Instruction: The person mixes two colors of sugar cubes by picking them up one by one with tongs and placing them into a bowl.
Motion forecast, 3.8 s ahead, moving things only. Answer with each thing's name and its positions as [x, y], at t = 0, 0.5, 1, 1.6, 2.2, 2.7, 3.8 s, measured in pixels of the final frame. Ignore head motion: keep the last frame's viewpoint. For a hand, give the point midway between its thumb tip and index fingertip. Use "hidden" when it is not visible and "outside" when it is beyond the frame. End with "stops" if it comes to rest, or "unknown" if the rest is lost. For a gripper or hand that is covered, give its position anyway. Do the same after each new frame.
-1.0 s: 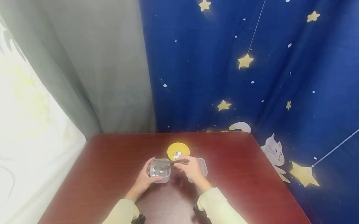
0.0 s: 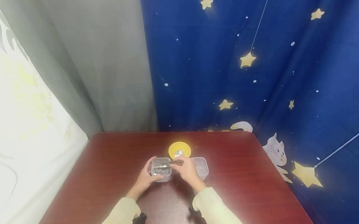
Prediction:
metal tongs: [169, 165] [168, 165] [170, 163] [178, 154] [181, 143] [185, 137] [184, 145]
white sugar cube: hidden hidden hidden [162, 154] [165, 141] [168, 132] hidden
right hand: [168, 164] [167, 165] [170, 163] [179, 154] [186, 144] [190, 139] [187, 146]

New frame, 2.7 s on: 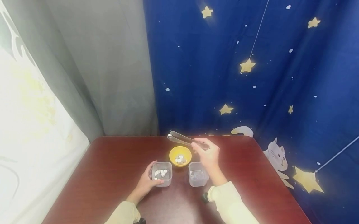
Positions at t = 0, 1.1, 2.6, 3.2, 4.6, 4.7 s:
metal tongs: [186, 141] [185, 149] [173, 168] stops
right hand: [191, 142] [188, 149] [172, 167] [171, 168] [173, 165] [173, 164]

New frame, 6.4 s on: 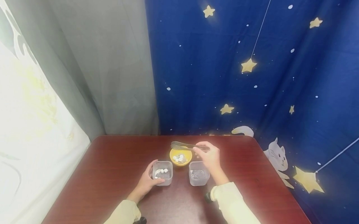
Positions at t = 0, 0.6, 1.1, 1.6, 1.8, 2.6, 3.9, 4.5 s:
metal tongs: [188, 147] [188, 148] [183, 155] [176, 162] [175, 164] stops
right hand: [192, 147] [192, 149] [186, 155] [178, 161] [177, 162] [172, 166] [169, 169] [172, 165]

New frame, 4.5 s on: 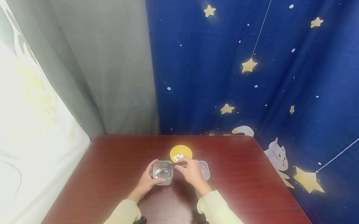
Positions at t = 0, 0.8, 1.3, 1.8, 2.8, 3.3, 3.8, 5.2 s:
metal tongs: [173, 165] [176, 159] [183, 152] [187, 149] [191, 141] [187, 145] [180, 152] [173, 166]
white sugar cube: hidden [161, 159] [167, 150] [172, 146] [178, 146] hidden hidden hidden
right hand: [172, 165] [178, 159] [184, 153] [189, 150] [194, 143] [191, 147] [183, 152] [170, 166]

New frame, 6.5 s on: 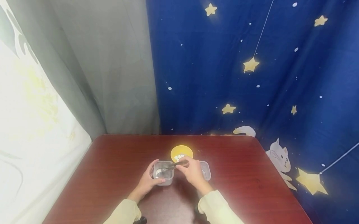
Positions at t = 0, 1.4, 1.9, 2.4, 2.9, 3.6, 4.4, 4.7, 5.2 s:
metal tongs: [174, 166] [182, 152] [186, 143] [192, 137] [193, 139] [183, 150] [175, 165] [173, 168] [171, 169]
white sugar cube: hidden [165, 152] [170, 141] [175, 132] hidden hidden hidden hidden hidden
right hand: [174, 165] [186, 153] [191, 145] [198, 139] [198, 142] [188, 151] [178, 162] [174, 167] [171, 167]

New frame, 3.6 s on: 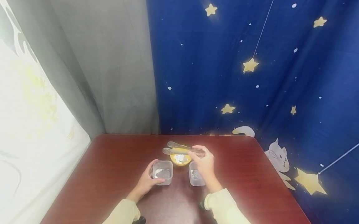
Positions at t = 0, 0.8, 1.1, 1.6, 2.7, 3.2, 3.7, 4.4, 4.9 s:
metal tongs: [182, 150] [174, 164] [172, 168] [171, 168] [170, 168] [171, 167] [171, 167] [173, 161] [176, 154]
right hand: [188, 150] [177, 162] [173, 166] [171, 167] [171, 167] [172, 167] [172, 166] [174, 160] [177, 154]

